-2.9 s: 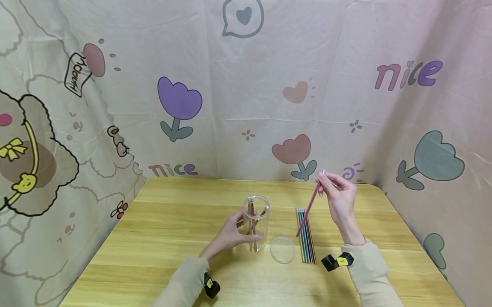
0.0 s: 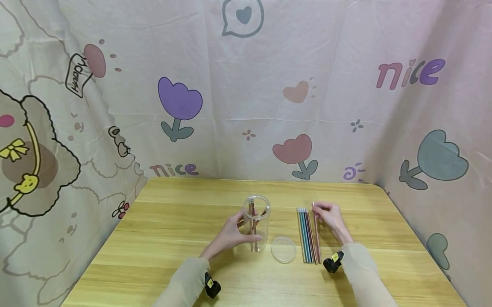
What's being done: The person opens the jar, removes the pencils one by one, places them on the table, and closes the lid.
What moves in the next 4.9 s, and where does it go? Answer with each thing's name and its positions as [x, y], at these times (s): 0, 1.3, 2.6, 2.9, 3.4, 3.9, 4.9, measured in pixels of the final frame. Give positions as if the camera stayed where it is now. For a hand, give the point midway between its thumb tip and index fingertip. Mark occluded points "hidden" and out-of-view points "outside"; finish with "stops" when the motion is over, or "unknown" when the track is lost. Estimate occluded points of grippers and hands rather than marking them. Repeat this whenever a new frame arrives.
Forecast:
right hand: [310, 208] [307, 212] [307, 213] [306, 213] [306, 212] [300, 202] [268, 209]

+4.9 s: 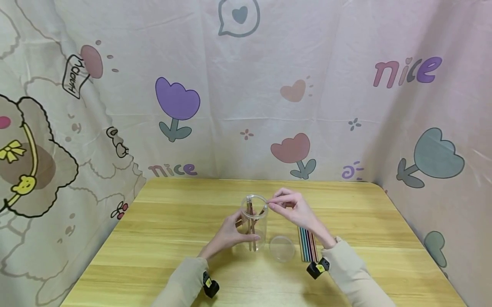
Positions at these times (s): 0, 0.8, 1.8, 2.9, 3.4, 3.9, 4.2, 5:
red pencil: [256, 218] [256, 217] [254, 215] [260, 212] [265, 202] [272, 197] [280, 193] [301, 189]
right hand: [265, 208] [259, 207] [253, 202] [268, 190] [280, 184] [292, 178] [304, 173] [327, 169]

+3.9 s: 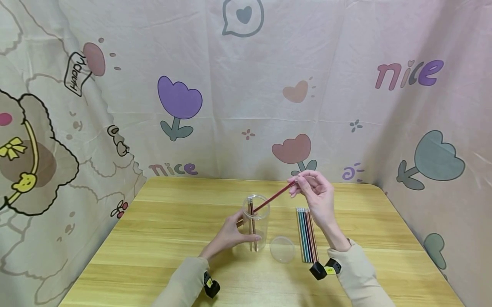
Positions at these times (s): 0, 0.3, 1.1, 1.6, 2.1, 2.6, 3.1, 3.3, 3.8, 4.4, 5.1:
red pencil: [274, 197] [282, 194] [303, 189] [313, 200] [314, 203] [322, 216] [321, 222] [321, 225] [321, 230] [319, 232] [318, 234]
right hand: [295, 179] [307, 173] [330, 170] [333, 173] [324, 177] [321, 186] [317, 194] [316, 197] [315, 202] [314, 208] [311, 212]

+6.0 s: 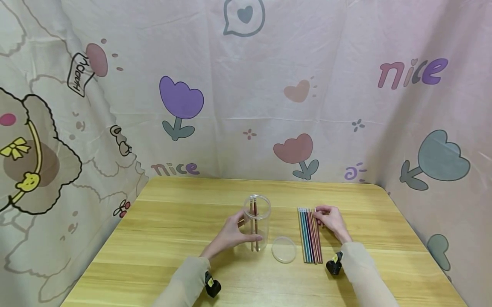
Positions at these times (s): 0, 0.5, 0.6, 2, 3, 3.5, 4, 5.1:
right hand: [312, 214] [312, 214] [312, 214] [307, 199] [254, 197] [252, 199] stops

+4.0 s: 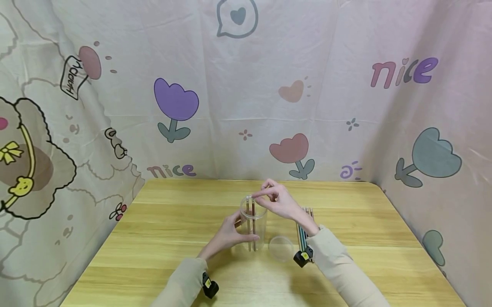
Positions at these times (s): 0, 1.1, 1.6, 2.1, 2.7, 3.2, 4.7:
red pencil: [254, 224] [255, 223] [261, 221] [260, 211] [268, 201] [279, 191] [324, 217]
right hand: [249, 201] [250, 203] [259, 197] [271, 188] [290, 179] [311, 176] [328, 186]

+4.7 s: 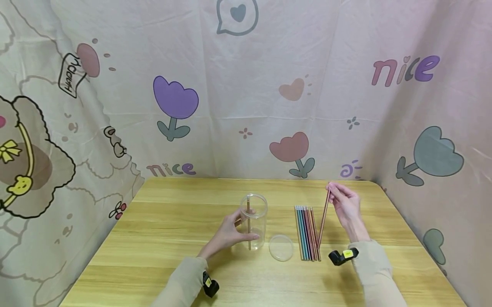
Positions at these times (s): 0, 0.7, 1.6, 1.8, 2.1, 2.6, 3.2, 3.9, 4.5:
red pencil: [324, 216] [324, 224] [323, 229] [323, 230] [322, 231] stops
right hand: [328, 185] [320, 192] [316, 198] [315, 201] [315, 204] [313, 206] [311, 208] stops

